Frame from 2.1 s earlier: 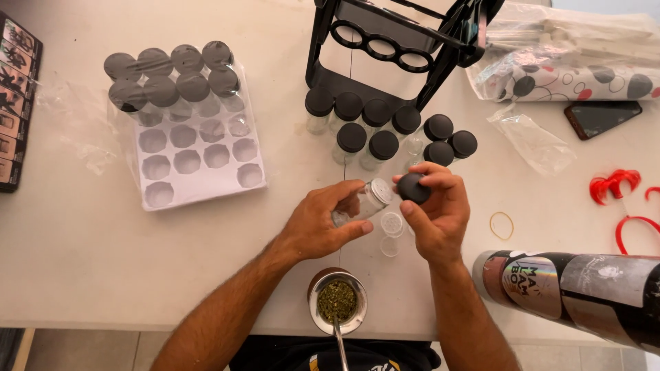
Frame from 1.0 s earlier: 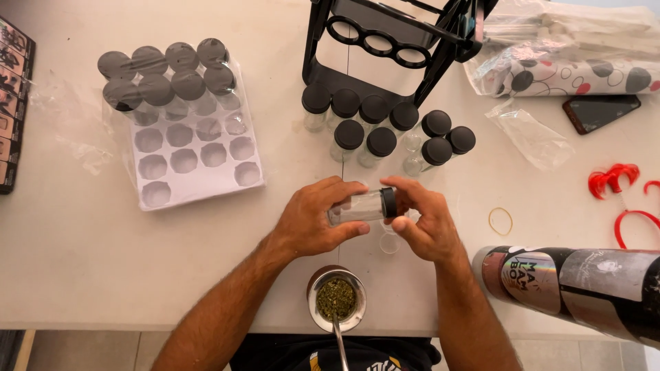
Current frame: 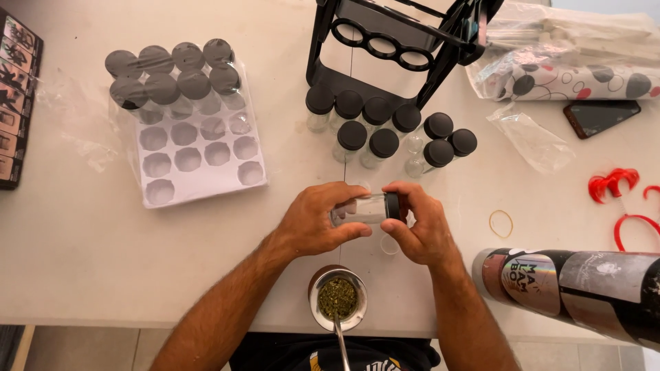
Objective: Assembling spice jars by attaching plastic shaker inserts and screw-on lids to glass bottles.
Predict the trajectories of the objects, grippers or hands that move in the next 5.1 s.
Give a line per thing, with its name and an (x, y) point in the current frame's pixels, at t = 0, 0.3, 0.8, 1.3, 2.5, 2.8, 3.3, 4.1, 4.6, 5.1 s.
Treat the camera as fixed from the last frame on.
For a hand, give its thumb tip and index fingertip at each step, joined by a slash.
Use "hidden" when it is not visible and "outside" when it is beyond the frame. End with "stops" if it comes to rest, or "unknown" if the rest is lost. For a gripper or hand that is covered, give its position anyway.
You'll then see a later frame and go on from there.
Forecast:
glass spice jar: (360, 209) (352, 186) (311, 166) (318, 155) stops
black screw-on lid: (392, 206) (364, 166) (312, 145) (321, 136) stops
clear plastic wrap: (171, 99) (171, 99) (171, 99) (171, 99) (173, 89) (174, 99) (152, 96) (108, 94) (114, 87) (139, 95)
left hand: (371, 230)/(367, 195) (336, 196)/(349, 180) (335, 166)/(312, 143) (331, 164)/(308, 131) (211, 120)/(176, 100) (191, 118)/(173, 115) (120, 110)/(118, 115) (78, 128)/(88, 132) (87, 141)/(77, 136) (157, 117)/(103, 93)
right hand: (381, 224)/(385, 191) (400, 228)/(410, 167) (395, 221)/(420, 168) (386, 223)/(409, 176) (380, 224)/(395, 193) (378, 224)/(389, 197) (248, 196)/(254, 183) (117, 70)/(140, 79) (122, 55)/(138, 62) (168, 97)/(168, 63)

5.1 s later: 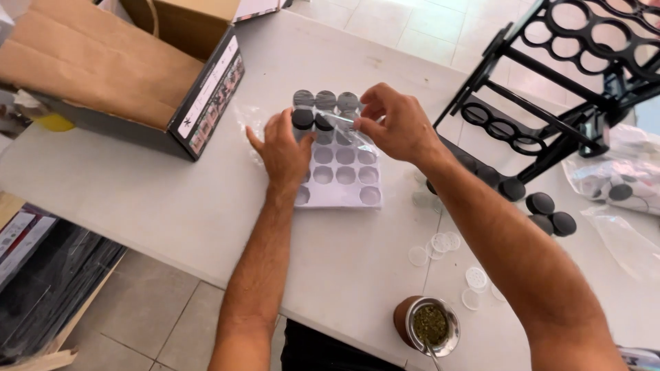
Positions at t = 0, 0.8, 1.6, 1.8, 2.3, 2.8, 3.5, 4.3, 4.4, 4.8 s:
glass spice jar: (302, 134) (438, 239) (435, 252) (426, 230) (429, 237) (433, 237) (434, 236) (439, 237) (444, 242) (442, 247)
black screw-on lid: (302, 117) (465, 239) (474, 253) (519, 250) hidden hidden (474, 258) (492, 254) (501, 251) (479, 241)
clear plastic shaker insert: hidden hidden hidden hidden hidden (483, 236) (459, 225) (456, 230) (463, 236) hidden
clear plastic wrap: (330, 118) (348, 116) stops
left hand: (314, 137)/(292, 112) (458, 259)/(452, 227) (446, 267)/(443, 237) (441, 244)/(432, 217) (445, 250)/(438, 223) (450, 252)/(439, 228) (450, 244)/(442, 235) (455, 247)/(453, 232) (454, 256)/(456, 233) (458, 261)/(448, 233)
right hand: (356, 125)/(363, 103) (455, 235)/(445, 221) (466, 265)/(471, 240) (509, 257)/(509, 239) (448, 250)/(445, 229) (490, 235)/(480, 218) (432, 261)/(462, 218) (455, 267)/(480, 213) (475, 260)/(488, 220) (464, 256)/(465, 222)

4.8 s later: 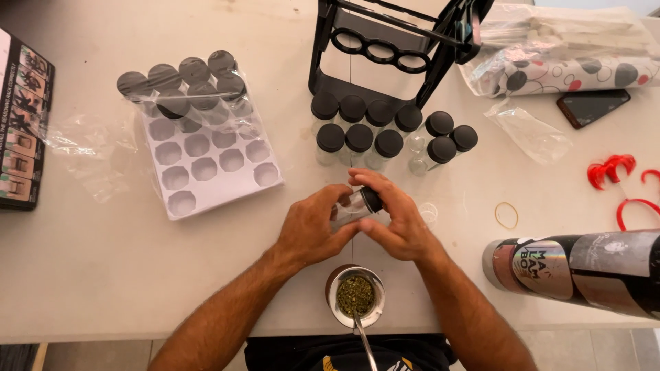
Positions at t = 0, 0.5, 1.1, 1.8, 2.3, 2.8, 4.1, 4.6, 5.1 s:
glass spice jar: (350, 208) (349, 210) (350, 217) (340, 204) (325, 183) (327, 180) stops
black screw-on lid: (371, 199) (374, 207) (376, 215) (366, 194) (340, 164) (333, 162) stops
glass spice jar: (186, 122) (186, 122) (186, 122) (186, 122) (186, 122) (186, 122) (330, 210) (352, 215) (345, 215)
black screw-on lid: (172, 104) (172, 104) (172, 104) (172, 104) (172, 104) (172, 104) (350, 208) (376, 212) (369, 209)
left hand: (363, 221)/(349, 193) (360, 224)/(356, 193) (363, 232)/(358, 200) (356, 218)/(347, 188) (342, 189)/(321, 165) (336, 183)/(313, 164) (341, 206)/(347, 188) (369, 231)/(357, 198) (365, 226)/(353, 196)
right hand: (360, 221)/(356, 180) (371, 220)/(364, 199) (373, 215)/(367, 189) (372, 224)/(380, 174) (386, 211)/(404, 166) (385, 211)/(403, 167) (375, 226)/(373, 187) (374, 217)/(368, 196) (369, 229)/(371, 184)

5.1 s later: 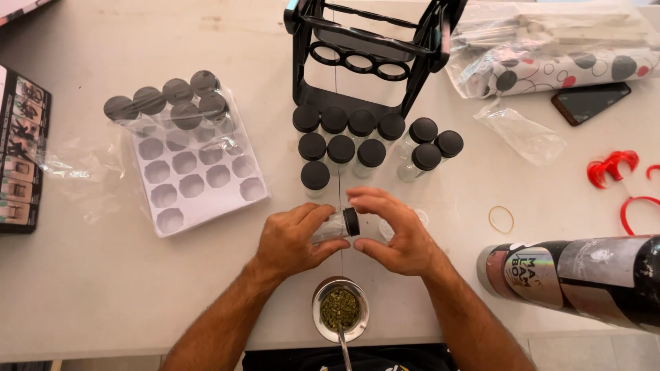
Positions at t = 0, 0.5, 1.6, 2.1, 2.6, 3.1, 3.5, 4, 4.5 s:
glass spice jar: (329, 228) (318, 214) (324, 217) (325, 219) (330, 211) (329, 210) (330, 211) (342, 228) (334, 224)
black screw-on lid: (352, 222) (400, 202) (392, 207) (367, 226) (346, 234) (346, 235) (347, 235) (359, 220) (353, 217)
clear plastic shaker insert: hidden hidden (363, 203) (339, 209) (333, 199) (333, 199) (332, 200) hidden hidden
left hand: (349, 239)/(335, 209) (333, 229)/(318, 202) (336, 231)/(326, 213) (335, 224)/(332, 216) (334, 215)/(342, 206) (336, 215)/(342, 205) (337, 216)/(341, 207) (351, 241)/(343, 207) (341, 232)/(333, 206)
right hand: (350, 242)/(351, 196) (384, 215)/(385, 185) (362, 216)/(366, 193) (338, 231)/(343, 207) (316, 247)/(335, 190) (331, 237)/(330, 193) (324, 238)/(329, 190) (382, 208)/(349, 192) (351, 233)/(345, 190)

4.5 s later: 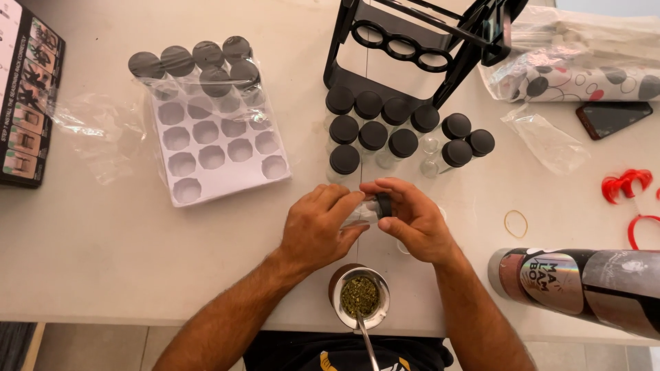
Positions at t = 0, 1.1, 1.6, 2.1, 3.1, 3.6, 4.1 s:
glass spice jar: (361, 212) (358, 218) (376, 208) (420, 180) (413, 169) stops
black screw-on lid: (384, 207) (385, 214) (410, 207) (427, 164) (427, 156) stops
glass spice jar: (227, 101) (227, 101) (227, 101) (227, 101) (199, 122) (304, 183) (359, 217)
black screw-on lid: (216, 81) (216, 81) (216, 81) (216, 81) (189, 100) (334, 179) (385, 212)
left hand: (367, 221)/(363, 194) (374, 236)/(367, 201) (377, 237)/(368, 189) (299, 166)/(289, 158) (218, 107)/(174, 87) (333, 191)/(314, 153) (375, 235)/(370, 197)
right hand: (378, 223)/(376, 180) (379, 233)/(379, 194) (387, 219)/(410, 186) (410, 172)/(433, 157) (418, 189)/(437, 175) (390, 211)/(397, 187) (378, 222)/(376, 200)

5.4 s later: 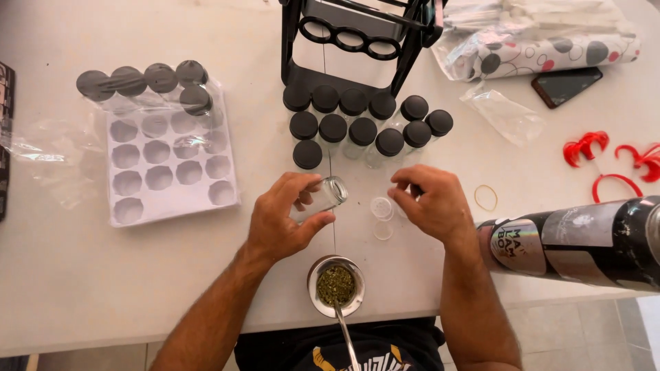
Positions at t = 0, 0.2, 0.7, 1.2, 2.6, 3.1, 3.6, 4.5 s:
glass spice jar: (320, 199) (322, 200) (331, 203) (328, 193) (333, 208) stops
black screw-on lid: (415, 190) (407, 193) (384, 203) (357, 210) (358, 201) stops
clear plastic shaker insert: (382, 207) (382, 206) (352, 195) (339, 179) hidden hidden hidden hidden
left hand: (334, 213)/(319, 178) (335, 214)/(320, 180) (340, 219)/(330, 185) (332, 199)/(339, 181) (348, 221)/(339, 189) stops
right hand: (389, 193)/(392, 182) (373, 213)/(382, 189) (352, 206)/(355, 188) (320, 229)/(341, 171) (351, 212)/(357, 157) (355, 221)/(357, 184) (363, 219)/(358, 182) (356, 220)/(354, 187)

